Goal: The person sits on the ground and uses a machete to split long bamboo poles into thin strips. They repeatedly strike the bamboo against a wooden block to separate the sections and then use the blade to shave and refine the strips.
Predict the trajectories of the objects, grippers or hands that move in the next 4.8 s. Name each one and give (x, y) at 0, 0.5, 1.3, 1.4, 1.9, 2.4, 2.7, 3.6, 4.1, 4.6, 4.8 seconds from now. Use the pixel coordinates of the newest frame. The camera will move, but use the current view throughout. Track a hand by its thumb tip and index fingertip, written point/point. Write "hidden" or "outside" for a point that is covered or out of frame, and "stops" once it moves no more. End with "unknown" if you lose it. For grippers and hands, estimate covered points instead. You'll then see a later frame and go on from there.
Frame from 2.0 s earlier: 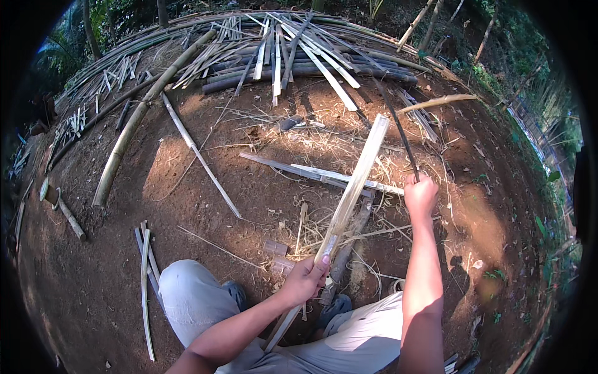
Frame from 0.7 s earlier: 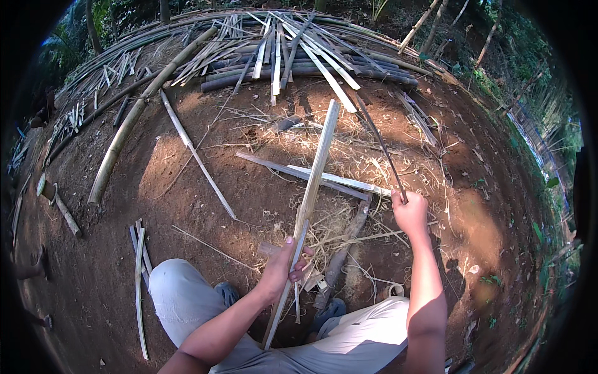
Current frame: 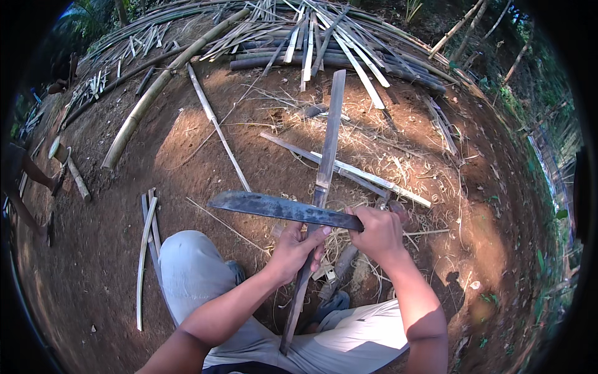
machete with wooden handle: (304, 213) (347, 152) (344, 156) (395, 145) (418, 122) (333, 189) (311, 205) (369, 121) (422, 126) (424, 92) (436, 107)
bamboo slat with dark skin and pale inner face: (319, 201) (333, 211) (328, 220) (345, 222) (376, 240) (327, 209) (328, 219) (338, 223) (329, 203) (341, 213) (352, 215)
left hand: (327, 227)/(323, 228) (336, 247)/(326, 248) (335, 255)/(326, 255) (341, 258)/(331, 257) (359, 274)/(348, 270) (334, 241)/(329, 237) (338, 252)/(331, 244) (340, 266)/(339, 255) (340, 250)/(330, 248) (346, 252)/(337, 251) (352, 256)/(343, 255)
right hand: (350, 214)/(358, 220) (369, 193)/(375, 197) (378, 182)/(381, 186) (391, 177)/(393, 185) (412, 170)/(413, 181) (373, 186)/(382, 196) (362, 193)/(367, 195) (391, 161)/(397, 167) (401, 155)/(400, 168) (397, 124)/(391, 126) (404, 117)/(399, 118)

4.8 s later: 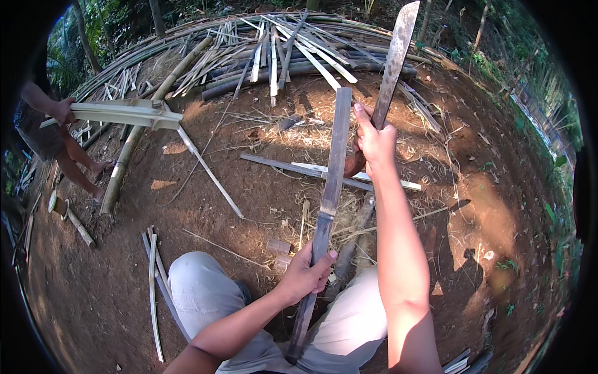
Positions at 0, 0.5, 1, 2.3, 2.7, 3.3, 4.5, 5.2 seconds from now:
machete with wooden handle: (387, 89) (442, 89) (379, 99) (309, 156) (282, 206) (331, 149) (301, 208) (266, 252)
bamboo slat with dark skin and pale inner face: (326, 215) (331, 220) (316, 211) (211, 194) (186, 204) (242, 234) (317, 205) (301, 204)
left hand: (334, 254)/(326, 255) (337, 257)/(327, 260) (327, 247)/(319, 250) (210, 208)/(240, 204) (202, 220)/(221, 206) (199, 273)/(188, 253) (297, 249)/(306, 260) (284, 250)/(296, 270)
right hand: (356, 107)/(354, 110) (404, 104)/(403, 108) (363, 133)/(365, 137) (309, 219)/(313, 215) (285, 245)/(292, 242) (342, 198)/(342, 187) (342, 227)/(345, 225) (324, 240)/(331, 245)

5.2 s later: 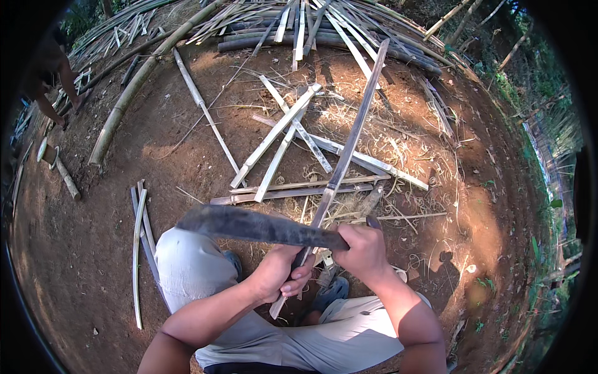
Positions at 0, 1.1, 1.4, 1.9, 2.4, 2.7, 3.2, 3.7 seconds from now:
machete with wooden handle: (278, 232) (367, 140) (350, 141) (394, 156) (366, 164) (284, 221) (271, 226) (327, 165)
bamboo slat with dark skin and pale inner face: (332, 187) (327, 180) (331, 184) (348, 199) (341, 201) (311, 200) (316, 206) (314, 220)
left hand: (304, 235)/(314, 259) (294, 215)/(313, 230) (303, 220)/(314, 233) (312, 235)/(320, 253) (322, 220)/(334, 236) (310, 227)/(311, 226) (307, 247)/(298, 238) (302, 259)/(295, 253)
right hand: (344, 228)/(351, 235) (363, 195)/(373, 210) (359, 196)/(364, 208) (363, 193)/(359, 195) (340, 219)/(340, 219) (332, 237)/(342, 238) (329, 239)/(334, 234) (370, 201)/(373, 196)

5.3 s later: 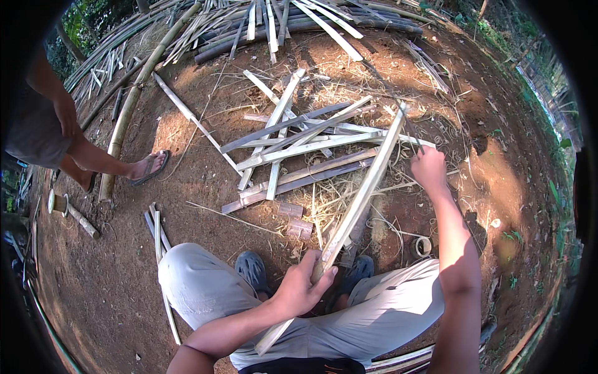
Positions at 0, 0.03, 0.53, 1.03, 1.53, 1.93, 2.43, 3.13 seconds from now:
machete with wooden handle: (402, 117) (400, 132) (347, 141) (293, 224) (417, 110) (417, 111) (295, 214) (313, 179)
bamboo slat with dark skin and pale inner face: (345, 229) (339, 224) (327, 222) (316, 204) (345, 238) (309, 179) (325, 190) (315, 214)
left hand: (333, 269)/(321, 257) (330, 264)/(320, 254) (319, 264)/(306, 254) (313, 248)/(299, 226) (315, 291)/(305, 273) (320, 224)/(315, 216) (328, 233)/(327, 232) (318, 244)/(310, 247)
right hand: (418, 158)/(419, 157) (409, 165)/(411, 164) (379, 182)/(381, 180) (343, 232)/(346, 226) (418, 156)/(420, 156) (412, 161)/(421, 167) (349, 219)/(352, 218) (360, 187)/(362, 185)

